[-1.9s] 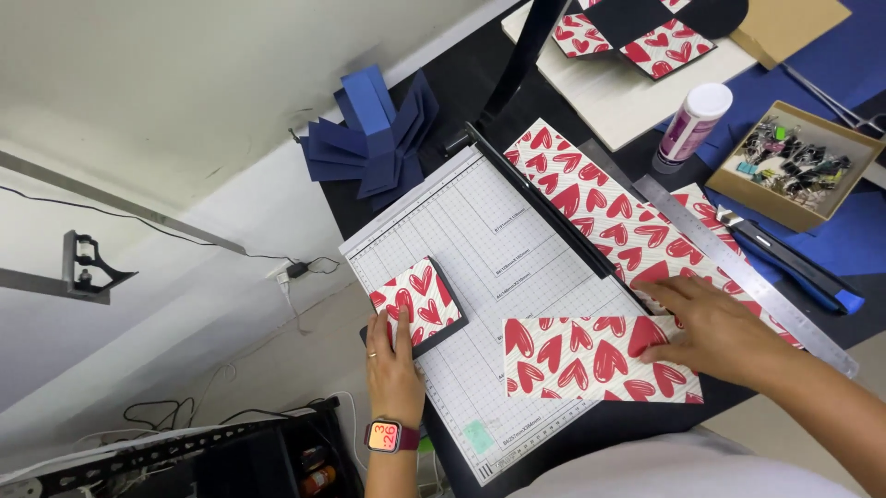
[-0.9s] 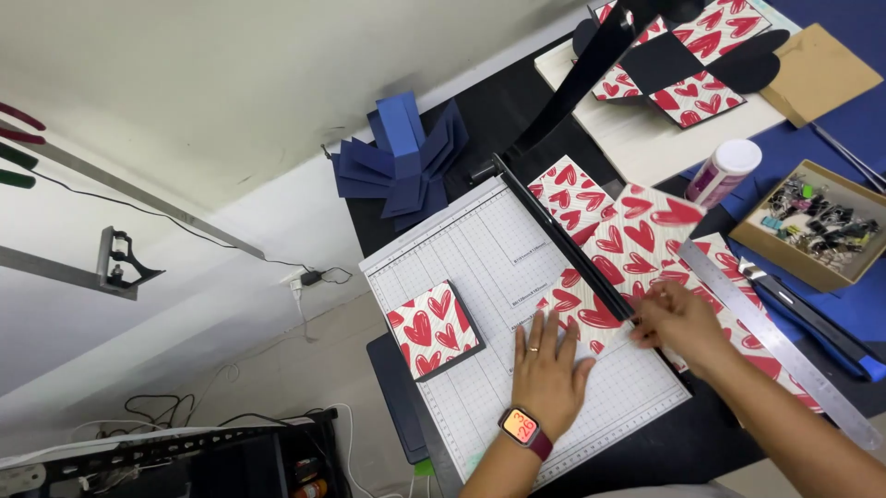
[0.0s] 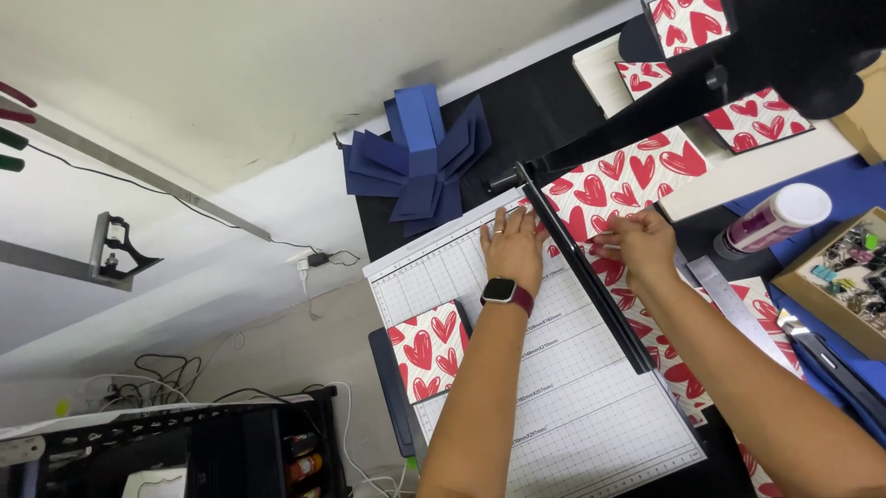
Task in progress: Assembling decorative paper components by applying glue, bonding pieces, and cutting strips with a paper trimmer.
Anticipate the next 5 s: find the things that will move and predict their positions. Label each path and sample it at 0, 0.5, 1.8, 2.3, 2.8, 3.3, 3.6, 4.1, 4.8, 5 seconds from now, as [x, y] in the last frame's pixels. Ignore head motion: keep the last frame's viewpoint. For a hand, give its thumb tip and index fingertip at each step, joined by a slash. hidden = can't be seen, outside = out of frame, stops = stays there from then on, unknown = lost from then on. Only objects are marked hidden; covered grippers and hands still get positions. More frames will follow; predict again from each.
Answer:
small paper strip with several small hearts: hidden hidden hidden hidden hidden hidden [535, 230] [531, 228] [532, 298] [525, 304]
black paper trimmer blade arm: [681, 97] [681, 97] [681, 97] [681, 97] [694, 245] [702, 343] [682, 363] [718, 48] [664, 71] [664, 71]
left hand: [546, 231]/[533, 213] [544, 235]/[531, 210] [549, 238]/[531, 210] [552, 238]/[533, 211] [550, 233]/[531, 205] [550, 239]/[532, 209] [546, 242]/[529, 212] [543, 245]/[533, 212] [578, 329]/[523, 286] [555, 327]/[518, 295]

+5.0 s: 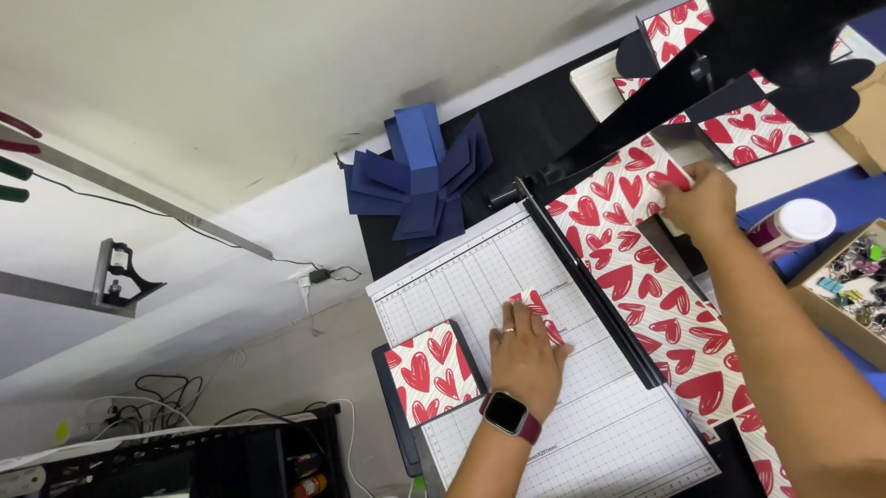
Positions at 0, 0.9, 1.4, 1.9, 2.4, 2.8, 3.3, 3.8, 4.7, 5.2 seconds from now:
wide heart-patterned paper sheet: [620, 191] [602, 205] [603, 207] [600, 206] [600, 206] [600, 207] [596, 210] [597, 212] [607, 216] [607, 216]
small paper strip with large red hearts: hidden hidden hidden hidden hidden hidden hidden hidden [543, 249] [555, 275]
black paper trimmer blade arm: [671, 91] [671, 91] [671, 91] [671, 91] [671, 91] [671, 91] [671, 91] [737, 154] [685, 364] [664, 107]
left hand: [568, 343]/[530, 310] [534, 253]/[520, 227] [551, 253]/[532, 224] [544, 249]/[525, 219] [545, 252]/[524, 220] [546, 253]/[526, 221] [548, 252]/[526, 220] [552, 252]/[528, 221] [559, 252]/[533, 225] [569, 286]/[528, 245]
right hand: [658, 184]/[680, 179] [648, 192]/[663, 201] [644, 192]/[663, 204] [641, 191]/[658, 201] [641, 191]/[658, 203] [643, 193]/[659, 204] [649, 197]/[686, 163] outside/[782, 111] outside/[814, 478] outside

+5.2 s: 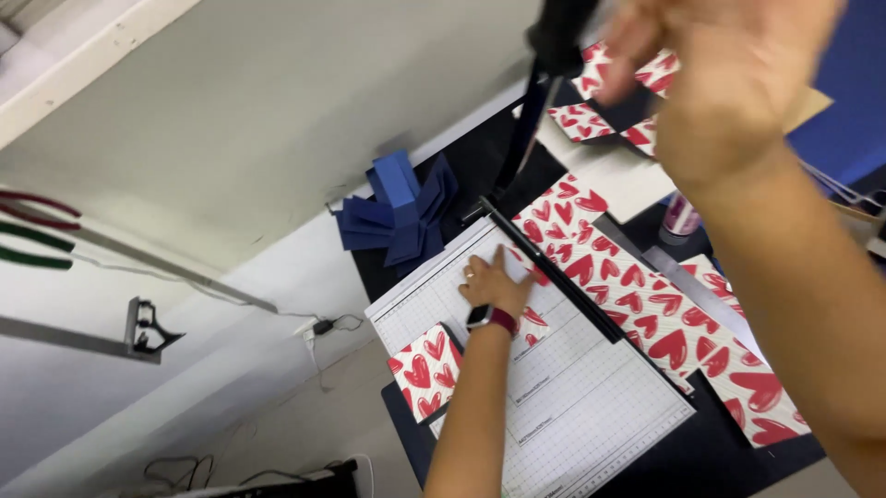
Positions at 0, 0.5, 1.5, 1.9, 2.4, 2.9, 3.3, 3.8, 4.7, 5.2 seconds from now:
black box lid with heart-patterned top: [428, 371] [434, 364] [517, 401] [517, 403] [525, 410] [525, 403] [518, 403] [430, 357] stops
small paper strip with large red hearts: [525, 266] [561, 282] [523, 379] [523, 385] [517, 392] [522, 391] [530, 384] [587, 266] [518, 233] [515, 235]
black paper trimmer blade arm: [537, 97] [596, 102] stops
left hand: [536, 272]/[498, 245] [468, 363]/[399, 356] [503, 422]/[466, 383] [509, 432]/[469, 391] [510, 437]/[472, 395] [515, 437]/[473, 391] [510, 431]/[476, 395] [472, 383]/[460, 372] [524, 251]/[504, 230] [521, 249]/[501, 229]
right hand: outside [575, 287]/[576, 285] [529, 375]/[528, 351] [529, 384]/[525, 355] [529, 386]/[527, 362] [533, 386]/[530, 361] [546, 365]/[538, 351] [600, 274]/[600, 257] [541, 242]/[534, 231] [532, 239]/[531, 231]

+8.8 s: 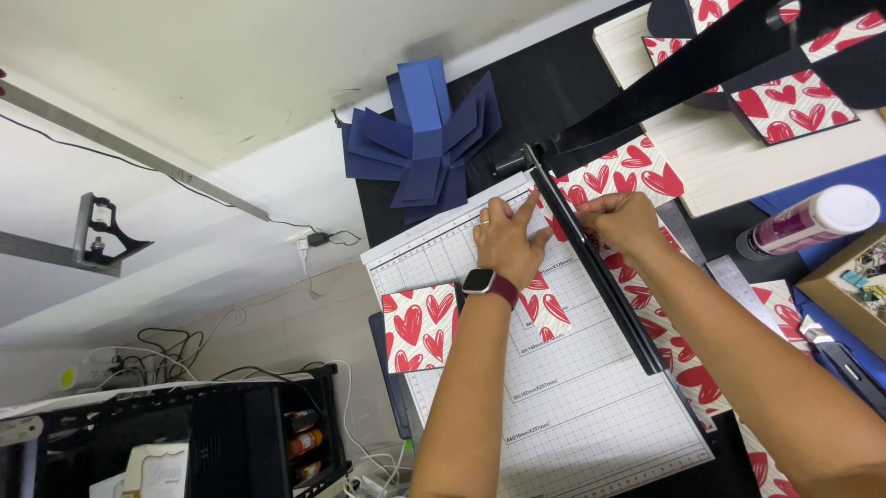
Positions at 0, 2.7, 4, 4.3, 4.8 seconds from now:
black box lid with heart-patterned top: [421, 328] [421, 328] [524, 399] [535, 428] [545, 429]
small paper strip with large red hearts: [554, 212] [548, 229] [576, 365] [552, 388] [549, 432]
black paper trimmer blade arm: [720, 55] [665, 29] [573, 118] stops
left hand: [552, 228]/[534, 196] [571, 248]/[537, 201] [482, 408]/[493, 380] [517, 469]/[475, 398] [525, 485]/[492, 424]
right hand: [574, 218]/[578, 207] outside [597, 367]/[581, 308] [568, 398]/[552, 353] [573, 451]/[559, 393]

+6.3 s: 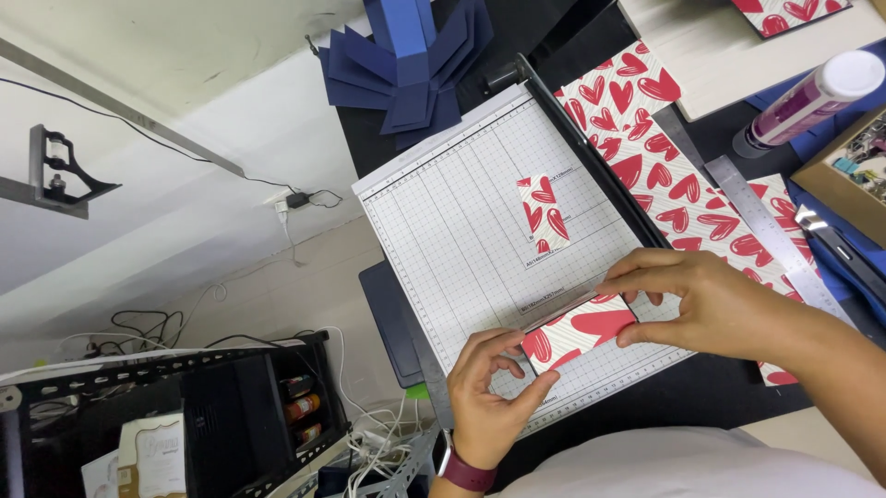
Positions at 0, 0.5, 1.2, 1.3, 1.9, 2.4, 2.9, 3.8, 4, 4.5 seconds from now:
black box lid with heart-patterned top: [576, 332] [577, 338] [483, 300] [488, 307] [491, 314] stops
small paper strip with large red hearts: [579, 332] [582, 325] [669, 208] [655, 200] [557, 129] [555, 121] stops
left hand: [554, 371]/[522, 335] [569, 382]/[528, 335] [537, 351]/[533, 340] [565, 364]/[548, 341] [544, 164]/[546, 134] [553, 151]/[551, 125] [552, 152]/[545, 118] stops
right hand: [623, 346]/[597, 293] [623, 342]/[608, 295] [701, 227]/[700, 215] [671, 207]/[672, 199] [585, 137]/[592, 124] [576, 131]/[576, 115] stops

